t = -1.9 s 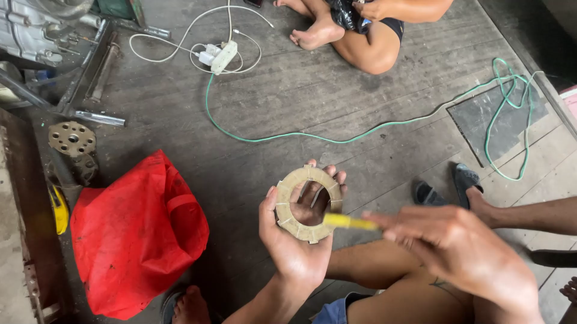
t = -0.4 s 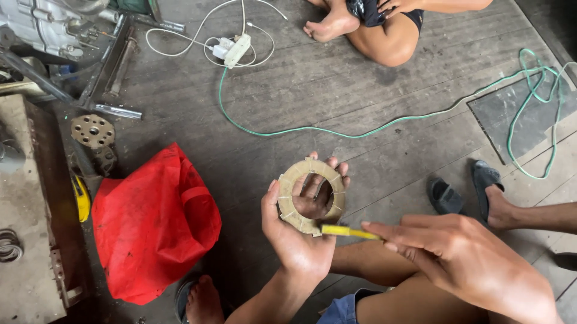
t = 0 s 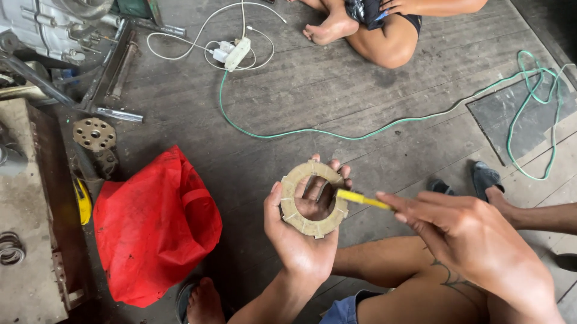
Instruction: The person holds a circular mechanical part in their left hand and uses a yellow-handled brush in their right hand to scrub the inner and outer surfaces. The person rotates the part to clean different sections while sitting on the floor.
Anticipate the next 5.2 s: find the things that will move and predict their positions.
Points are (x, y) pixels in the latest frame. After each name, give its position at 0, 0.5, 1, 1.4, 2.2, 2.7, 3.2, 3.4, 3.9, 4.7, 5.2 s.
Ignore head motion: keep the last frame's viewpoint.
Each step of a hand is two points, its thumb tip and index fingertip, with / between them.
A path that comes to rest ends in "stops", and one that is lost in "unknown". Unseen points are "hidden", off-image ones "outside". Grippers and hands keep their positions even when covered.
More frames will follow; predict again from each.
tan ring-shaped clutch plates: (314, 198) (315, 198) (317, 195) (342, 209) (332, 204) (305, 195) (317, 196) (339, 209) (341, 222) (300, 204) (346, 220)
yellow-handled brush: (375, 202) (374, 207) (354, 236) (346, 227) (347, 238) (369, 210) (346, 237) (342, 227) (366, 200) (363, 207) (361, 201)
left hand: (277, 184)/(318, 162) (279, 184)/(320, 161) (285, 182)/(324, 158) (295, 198)/(341, 159) (283, 192)/(333, 155) (254, 187)/(299, 147) (269, 189)/(312, 151) (291, 201)/(336, 161) (295, 213)/(332, 173) (258, 209)/(281, 162) (308, 208)/(339, 174)
right hand: (405, 221)/(379, 190) (409, 234)/(377, 210) (394, 250)/(357, 226) (384, 246)/(355, 216) (386, 253)/(353, 228) (405, 231)/(378, 201) (380, 253)/(348, 227) (381, 244)/(351, 219) (400, 224)/(379, 193) (391, 231)/(370, 199) (391, 227)/(371, 194)

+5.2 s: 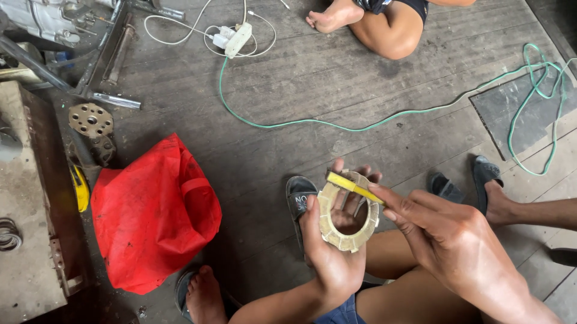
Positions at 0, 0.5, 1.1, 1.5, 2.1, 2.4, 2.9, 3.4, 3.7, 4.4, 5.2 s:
tan ring-shaped clutch plates: (349, 212) (300, 193) (292, 190) (303, 196) (297, 194) (300, 192) (297, 191) (301, 193) (303, 194) (317, 199) (367, 166)
yellow-handled brush: (364, 193) (362, 208) (357, 219) (367, 199) (362, 214) (364, 213) (356, 224) (353, 228) (356, 227) (381, 209) (418, 181)
left hand: (311, 199)/(342, 165) (256, 194)/(280, 148) (246, 192)/(271, 145) (258, 199)/(285, 153) (250, 196)/(278, 149) (255, 192)/(283, 148) (252, 190)/(281, 148) (256, 190)/(284, 149) (259, 190)/(288, 150) (271, 189)/(302, 151) (346, 123)/(373, 120)
right hand: (395, 219)/(375, 186) (393, 235)/(371, 199) (395, 239)/(365, 210) (395, 226)/(375, 190) (395, 239)/(369, 212) (394, 237)/(368, 207) (389, 244)/(360, 215) (390, 244)/(358, 221) (391, 246)/(361, 218) (415, 231)/(383, 207) (453, 200)/(430, 186)

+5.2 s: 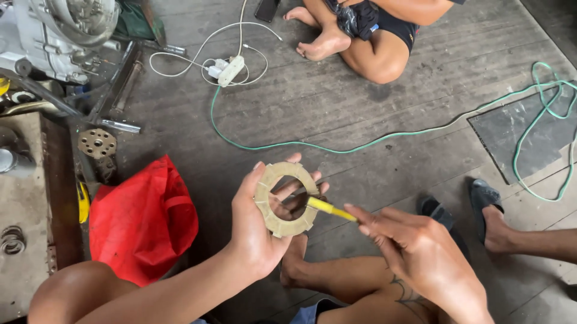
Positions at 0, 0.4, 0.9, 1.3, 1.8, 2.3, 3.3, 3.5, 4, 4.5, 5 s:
tan ring-shaped clutch plates: (287, 199) (271, 188) (237, 196) (204, 197) (200, 205) (215, 213) (228, 208) (229, 210) (230, 206) (206, 184) (219, 180)
yellow-handled brush: (343, 213) (319, 219) (284, 207) (244, 205) (235, 209) (243, 180) (229, 205) (236, 194) (235, 205) (260, 202) (272, 197)
left hand: (262, 162)/(298, 157) (247, 157)/(285, 153) (212, 167)/(252, 163) (175, 172)/(220, 162) (175, 183)/(215, 173) (194, 189)/(231, 179) (199, 176)/(251, 174) (199, 175)/(256, 176) (200, 171)/(255, 170) (165, 159)/(222, 144) (178, 157)/(230, 141)
right hand: (373, 233)/(353, 219) (345, 239)/(322, 216) (296, 226)/(282, 204) (260, 216)/(245, 197) (247, 219)/(236, 203) (256, 193)/(245, 170) (242, 216)/(231, 202) (252, 202)/(239, 186) (251, 211)/(236, 197) (273, 210)/(262, 197) (280, 213)/(276, 192)

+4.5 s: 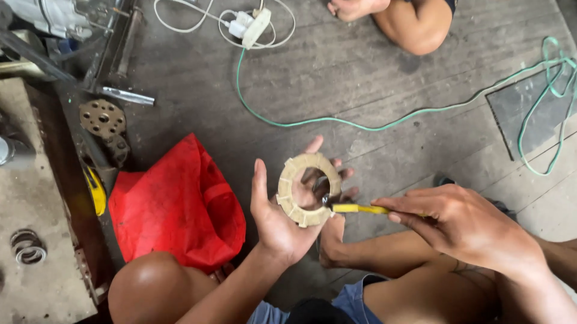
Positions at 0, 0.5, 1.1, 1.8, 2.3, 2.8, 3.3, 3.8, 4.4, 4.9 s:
tan ring-shaped clutch plates: (309, 190) (328, 187) (348, 196) (328, 212) (280, 228) (266, 222) (274, 208) (278, 202) (284, 204) (285, 201)
yellow-handled brush: (371, 210) (389, 205) (407, 227) (383, 266) (342, 239) (330, 221) (329, 215) (329, 227) (336, 216) (340, 219)
left hand: (258, 160)/(320, 140) (284, 160)/(335, 137) (303, 174)/(354, 138) (274, 206)/(325, 145) (224, 219)/(276, 172) (208, 212)/(262, 169) (223, 192)/(273, 161) (233, 184)/(278, 152) (240, 185)/(285, 154) (238, 181)/(283, 149)
right hand: (393, 221)/(371, 204) (404, 225)/(391, 198) (422, 250)/(411, 224) (399, 291)/(381, 256) (366, 257)/(352, 247) (351, 237)/(335, 211) (351, 228)/(333, 208) (352, 239)/(330, 219) (355, 229)/(339, 207) (357, 235)/(341, 213)

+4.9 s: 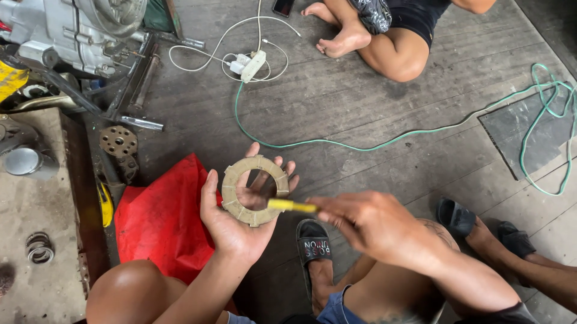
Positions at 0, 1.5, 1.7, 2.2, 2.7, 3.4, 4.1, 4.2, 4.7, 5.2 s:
tan ring-shaped clutch plates: (255, 191) (254, 188) (254, 188) (255, 187) (256, 185) (270, 182) (262, 169) (267, 175) (273, 175) (289, 185)
yellow-handled brush: (305, 207) (304, 208) (307, 203) (306, 204) (303, 217) (298, 219) (305, 207) (299, 209) (299, 204) (307, 202)
left hand: (212, 170)/(255, 147) (210, 168)/(254, 144) (211, 167)/(255, 144) (212, 168)/(254, 144) (211, 166)/(257, 142) (229, 164)/(276, 141) (206, 153)/(258, 115) (214, 159)/(268, 118) (221, 154)/(274, 123) (243, 162)/(293, 133)
right hand: (319, 220)/(307, 203) (319, 221)/(308, 205) (324, 215)/(309, 197) (321, 220)/(314, 211) (321, 231)/(307, 214) (317, 232)/(302, 213) (321, 223)/(310, 203) (315, 224)/(302, 205) (314, 219)/(301, 200) (322, 217)/(312, 196)

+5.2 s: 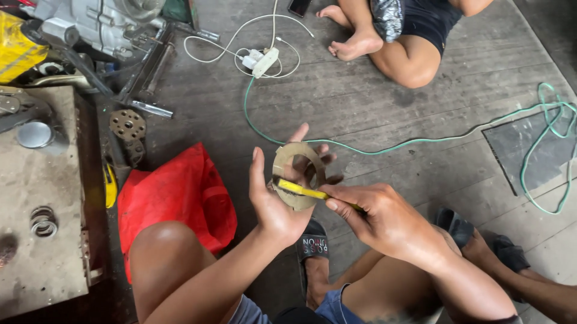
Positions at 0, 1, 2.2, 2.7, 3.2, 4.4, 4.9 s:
yellow-handled brush: (315, 193) (317, 198) (322, 202) (338, 196) (333, 202) (333, 205) (343, 196)
left hand: (256, 149)/(305, 125) (261, 149)/(311, 130) (264, 150)/(311, 132) (255, 143)/(302, 123) (269, 145)/(317, 130) (271, 147)/(320, 134) (263, 144)/(307, 124)
right hand: (329, 208)/(319, 188) (331, 212)/(323, 194) (335, 214)/(325, 197) (350, 208)/(338, 193) (345, 213)/(331, 198) (344, 213)/(329, 199) (354, 207)/(340, 193)

